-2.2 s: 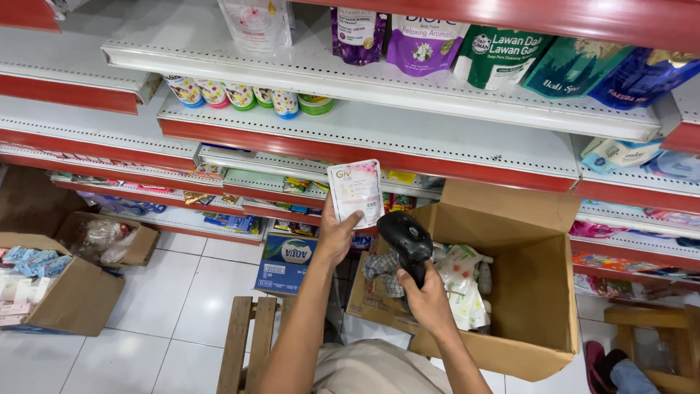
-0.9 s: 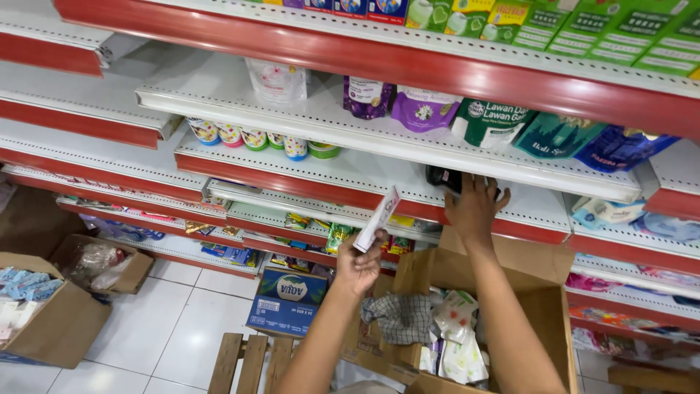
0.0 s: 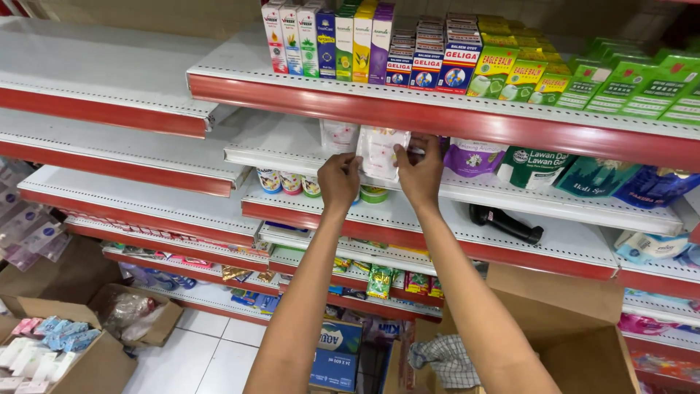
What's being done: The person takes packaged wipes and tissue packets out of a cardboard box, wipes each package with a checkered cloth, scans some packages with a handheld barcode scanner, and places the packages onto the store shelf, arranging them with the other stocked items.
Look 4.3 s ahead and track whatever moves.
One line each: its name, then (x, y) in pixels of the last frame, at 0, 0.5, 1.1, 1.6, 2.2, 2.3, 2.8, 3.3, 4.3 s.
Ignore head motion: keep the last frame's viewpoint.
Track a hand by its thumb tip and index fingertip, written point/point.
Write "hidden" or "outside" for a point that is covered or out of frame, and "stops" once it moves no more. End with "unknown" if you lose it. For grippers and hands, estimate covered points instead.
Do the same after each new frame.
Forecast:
checkered cloth: (446, 359) (446, 359) (446, 359) (446, 359) (446, 359) (446, 359) (446, 359) (498, 379) (580, 373)
white pouch with green top and red flower: hidden hidden hidden hidden hidden hidden hidden (480, 328) (431, 337)
translucent white pouch with pink flower: (339, 136) (346, 148) (337, 147) stops
left hand: (357, 158)/(354, 155) (344, 123)/(312, 100) (343, 125)/(331, 106) (341, 128)/(335, 114) (350, 141)/(338, 116) (349, 142)/(340, 118) (328, 231)/(315, 220) (463, 357)/(464, 356) (441, 358)/(420, 345)
right hand: (397, 147)/(411, 136) (403, 157)/(411, 146) (388, 167)/(387, 159) (387, 171)/(388, 161) (386, 172)/(386, 162) (385, 173)/(385, 163) (444, 328)/(450, 304) (528, 381)/(527, 371) (595, 389)/(612, 380)

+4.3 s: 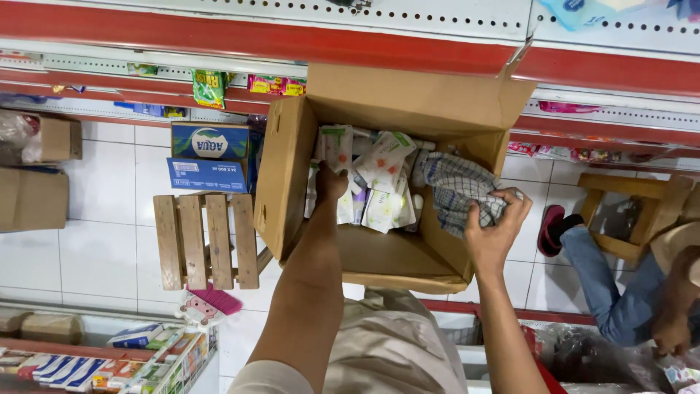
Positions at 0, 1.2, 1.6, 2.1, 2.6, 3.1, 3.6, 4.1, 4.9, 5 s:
checkered cloth: (462, 190) (446, 197) (285, 215) (290, 185) (236, 239) (254, 237) (293, 209) (353, 195) (258, 145) (240, 152)
white pouch with green top and red flower: (335, 151) (318, 176) (305, 190) (297, 204) (293, 180) (276, 173) (303, 176) (249, 217) (294, 200) (287, 204)
left hand: (346, 172)/(324, 161) (292, 226)/(311, 176) (255, 209)/(301, 176) (240, 199)/(296, 175) (234, 203)/(272, 189) (246, 190)/(274, 161) (285, 189)/(282, 154) (205, 224)/(253, 179) (254, 186)/(300, 173) (252, 190)/(290, 175)
right hand: (475, 205)/(495, 195) (490, 183)/(509, 157) (303, 213)/(292, 167) (317, 218)/(305, 177) (292, 262)/(269, 232) (298, 273)/(279, 234) (352, 191)/(320, 172) (406, 182)/(397, 150) (299, 184)/(304, 141) (279, 189)/(279, 148)

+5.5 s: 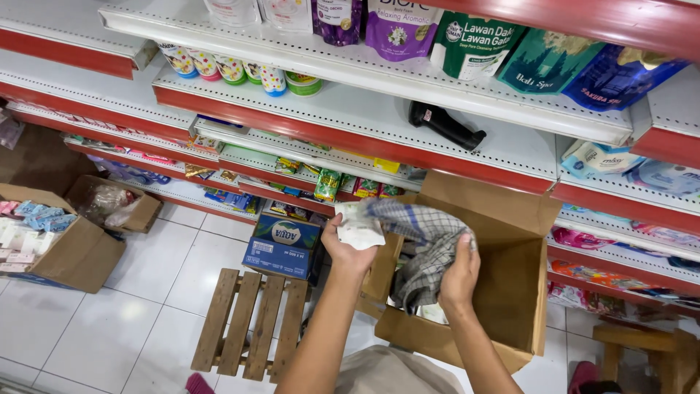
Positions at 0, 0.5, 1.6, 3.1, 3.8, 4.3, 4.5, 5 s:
black handheld barcode scanner: (446, 125) (446, 125) (446, 125) (359, 246) (409, 123) (423, 118) (431, 116) (431, 116)
checkered cloth: (424, 243) (387, 224) (426, 240) (396, 234) stops
white pouch with green top and red flower: (359, 224) (352, 224) (357, 202) (323, 188) (311, 181) (290, 166) (238, 82) outside
left hand: (338, 216)/(356, 198) (350, 222)/(362, 211) (322, 209)/(360, 175) (303, 213)/(330, 182) (284, 194)/(317, 168) (290, 176)/(286, 156) (267, 101)/(222, 76) (218, 17)/outside
right hand: (457, 236)/(439, 228) (377, 257)/(392, 219) (378, 244)/(381, 219) (364, 267)/(366, 262) (416, 147)/(428, 117) (399, 135)/(406, 109) (330, 126)/(329, 120) (263, 75)/(252, 54)

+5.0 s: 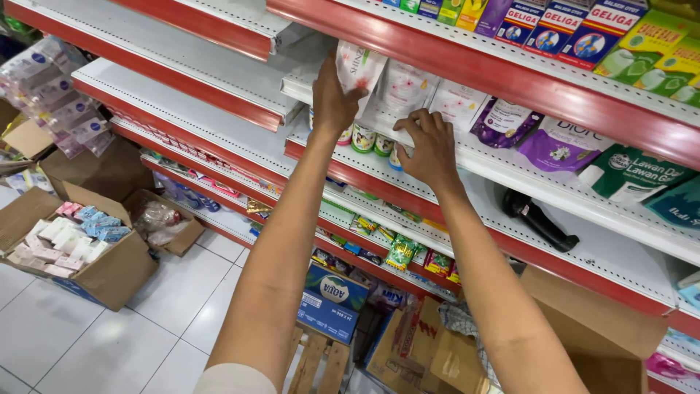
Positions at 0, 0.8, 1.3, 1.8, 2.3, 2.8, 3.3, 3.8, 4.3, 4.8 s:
checkered cloth: (464, 328) (464, 328) (464, 328) (464, 328) (464, 328) (464, 328) (464, 328) (464, 328) (469, 306) (475, 303)
white pouch with green top and red flower: (359, 72) (381, 73) (380, 62) (379, 52) (385, 43) (387, 44) (383, 55) hidden hidden hidden
white pouch with green top and red flower: (514, 349) (514, 349) (514, 349) (514, 349) (514, 349) (514, 349) (514, 349) (514, 349) (503, 338) (490, 329)
left hand: (366, 92)/(336, 50) (385, 75)/(369, 32) (379, 72)/(358, 29) (373, 71)/(370, 59) (378, 67)/(370, 46) (383, 65)/(372, 34) (385, 55)/(364, 24) (424, 294)/(419, 288) (470, 323)/(459, 308) (470, 332)/(455, 303)
right hand: (399, 149)/(397, 131) (398, 157)/(401, 134) (394, 162)/(399, 134) (392, 161)/(399, 131) (393, 155)/(404, 126) (390, 153)/(401, 123) (399, 158)/(408, 124) (445, 291)/(451, 286) (509, 354)/(504, 347) (481, 334)/(482, 339)

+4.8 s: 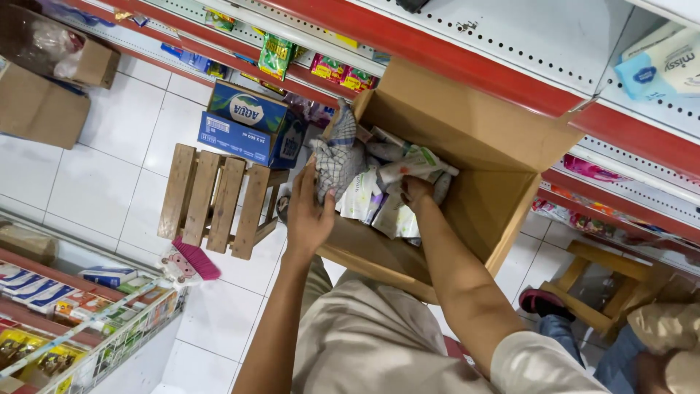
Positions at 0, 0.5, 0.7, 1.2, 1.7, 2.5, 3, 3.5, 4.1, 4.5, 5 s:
checkered cloth: (338, 156) (332, 138) (344, 154) (376, 195) (331, 161) (325, 154) (344, 177) (327, 191) (394, 207) (341, 203) (346, 164)
white pouch with green top and red flower: (413, 167) (380, 189) (322, 174) (289, 184) (318, 215) (315, 216) (311, 202) (301, 190) (316, 180) (334, 194) (322, 202)
left hand: (330, 192)/(312, 160) (314, 161)/(319, 151) (266, 161)/(322, 148) (232, 170)/(289, 146) (289, 196)/(331, 172) (252, 188)/(332, 165) (239, 186)/(312, 157) (245, 192)/(308, 145) (310, 189)/(306, 142) (319, 195)/(347, 168) (302, 179)/(325, 173)
right hand: (404, 174)/(405, 179) (398, 206)/(387, 194) (367, 182)/(366, 171) (390, 188)/(388, 182) (322, 185)/(329, 137) (320, 191)/(310, 142) (352, 219)/(330, 172) (321, 235)/(316, 197) (441, 206)/(420, 181) (339, 230)/(349, 186) (343, 206)/(333, 160)

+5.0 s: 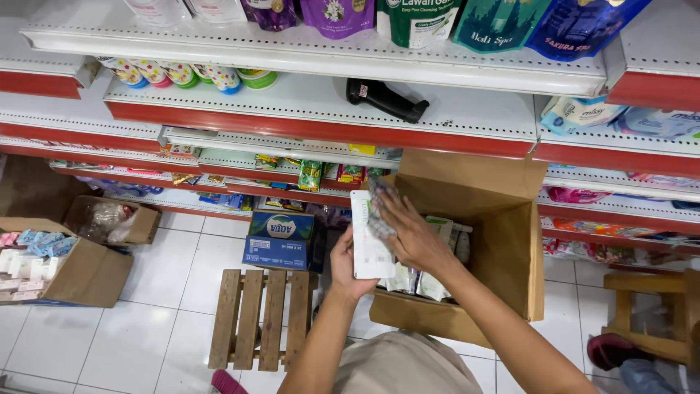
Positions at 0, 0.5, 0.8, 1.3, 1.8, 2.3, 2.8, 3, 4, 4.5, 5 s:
black handheld barcode scanner: (386, 100) (386, 100) (386, 100) (386, 100) (386, 100) (386, 100) (386, 100) (386, 100) (386, 100) (371, 103) (367, 113)
checkered cloth: (382, 208) (373, 223) (382, 220) (371, 227) (380, 247) (381, 239) (370, 244) (374, 242) (387, 217) (368, 229) (368, 229)
white pouch with green top and red flower: (372, 234) (359, 216) (372, 230) (353, 214) (358, 224) (346, 220) (349, 216) (348, 214) (315, 209) (330, 190) (322, 173)
left hand: (350, 228)/(367, 218) (330, 223)/(352, 212) (341, 224)/(368, 212) (320, 216)/(349, 207) (339, 216)/(360, 205) (337, 219)/(356, 210) (340, 214)/(368, 202) (340, 214)/(362, 199) (319, 238)/(326, 187) (346, 216)/(326, 180) (346, 209)/(329, 169)
right hand: (387, 238)/(373, 204) (361, 273)/(344, 244) (388, 252)/(373, 224) (346, 264)/(336, 241) (401, 253)/(395, 229) (374, 249)/(377, 231) (368, 265)/(358, 244) (369, 264)/(367, 245) (366, 223)/(374, 198) (378, 120)/(389, 89) (376, 137)/(387, 108)

